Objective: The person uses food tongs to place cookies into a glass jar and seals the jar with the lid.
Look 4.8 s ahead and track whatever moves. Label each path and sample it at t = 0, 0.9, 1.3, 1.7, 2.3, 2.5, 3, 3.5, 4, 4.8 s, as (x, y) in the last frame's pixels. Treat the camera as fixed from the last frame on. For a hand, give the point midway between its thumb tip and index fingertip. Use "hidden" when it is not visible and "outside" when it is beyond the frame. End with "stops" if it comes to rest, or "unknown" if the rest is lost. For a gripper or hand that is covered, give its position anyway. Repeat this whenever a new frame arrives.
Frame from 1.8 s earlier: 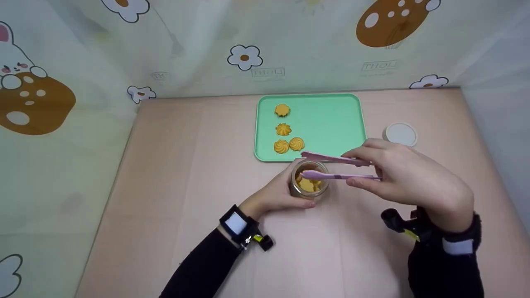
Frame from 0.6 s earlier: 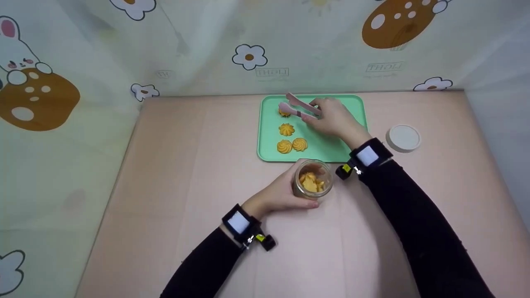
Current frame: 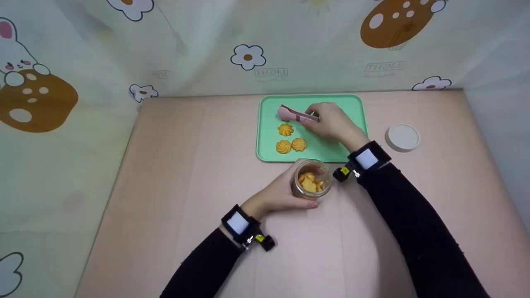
pink food tongs: (313, 119) (356, 142) (369, 167) (366, 173) (366, 174) (366, 175) (362, 164) (340, 140) (329, 147) (329, 148)
golden swirl cookie: (285, 115) (309, 137) (319, 165) (316, 171) (313, 172) (321, 181) stops
right hand: (301, 122) (340, 146) (355, 174) (352, 180) (348, 179) (348, 180) (345, 167) (327, 141) (319, 148) (318, 150)

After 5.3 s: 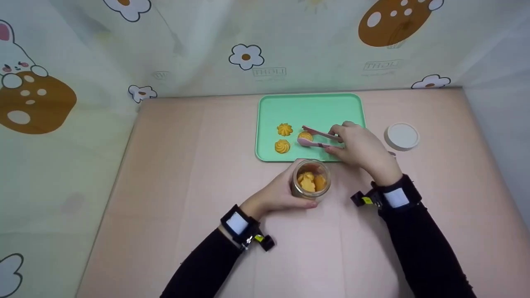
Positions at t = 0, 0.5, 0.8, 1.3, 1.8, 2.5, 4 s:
pink food tongs: (336, 143) (348, 136) (363, 135) (369, 168) (365, 174) (361, 171) (316, 134)
golden swirl cookie: (305, 138) (311, 129) (316, 124) (315, 165) (312, 174) stops
right hand: (325, 145) (334, 139) (349, 140) (356, 174) (349, 181) (345, 178) (305, 136)

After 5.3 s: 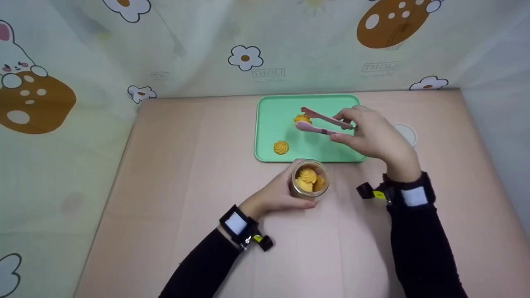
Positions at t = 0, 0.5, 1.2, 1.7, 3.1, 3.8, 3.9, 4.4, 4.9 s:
pink food tongs: (343, 130) (371, 150) (365, 175) (359, 174) (312, 148) stops
golden star-shaped cookie: (302, 121) (315, 146) (310, 177) (311, 182) stops
right hand: (329, 133) (355, 157) (347, 182) (342, 181) (300, 151) stops

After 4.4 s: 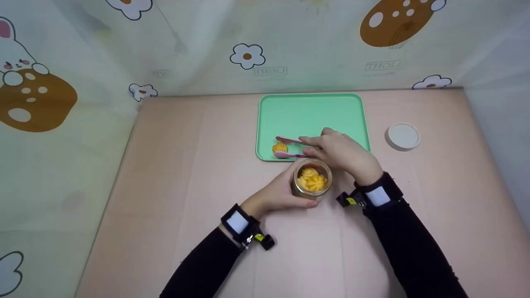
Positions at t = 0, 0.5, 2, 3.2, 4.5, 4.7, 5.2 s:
pink food tongs: (313, 151) (311, 149) (314, 149) (303, 145) (346, 136) stops
golden swirl cookie: (280, 148) (277, 148) (279, 150) (274, 145) (315, 133) stops
right hand: (299, 149) (298, 150) (299, 150) (290, 146) (332, 137) stops

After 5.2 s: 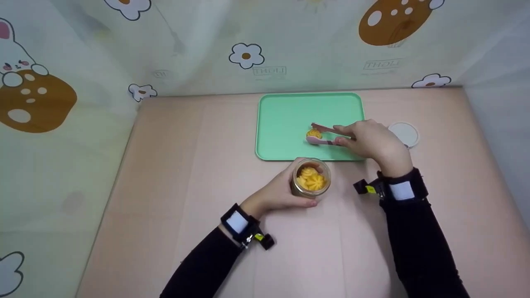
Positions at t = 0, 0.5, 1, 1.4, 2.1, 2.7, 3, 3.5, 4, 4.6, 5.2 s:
pink food tongs: (346, 138) (344, 136) (350, 130) (370, 153) (359, 169) (368, 135) (355, 113) (338, 129) stops
white round jar lid: (404, 134) (404, 134) (404, 134) (404, 134) (404, 134) (404, 134) (404, 134) (404, 134) (387, 129) (367, 123) (313, 175)
golden swirl cookie: (314, 135) (312, 132) (315, 127) (313, 154) (307, 174) (307, 174) (307, 174) (307, 174) (307, 174) (307, 174) hidden
right hand: (330, 137) (328, 136) (336, 132) (353, 156) (340, 176) (356, 139) (348, 118) (331, 129) (373, 119) (355, 124) (304, 183)

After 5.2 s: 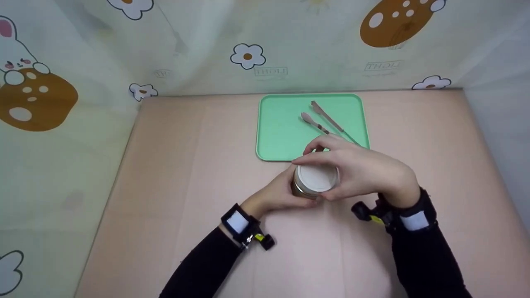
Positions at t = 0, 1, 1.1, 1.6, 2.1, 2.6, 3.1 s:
right hand: (305, 183) (306, 172) (309, 168) (300, 186) (302, 177) (303, 183) (307, 182)

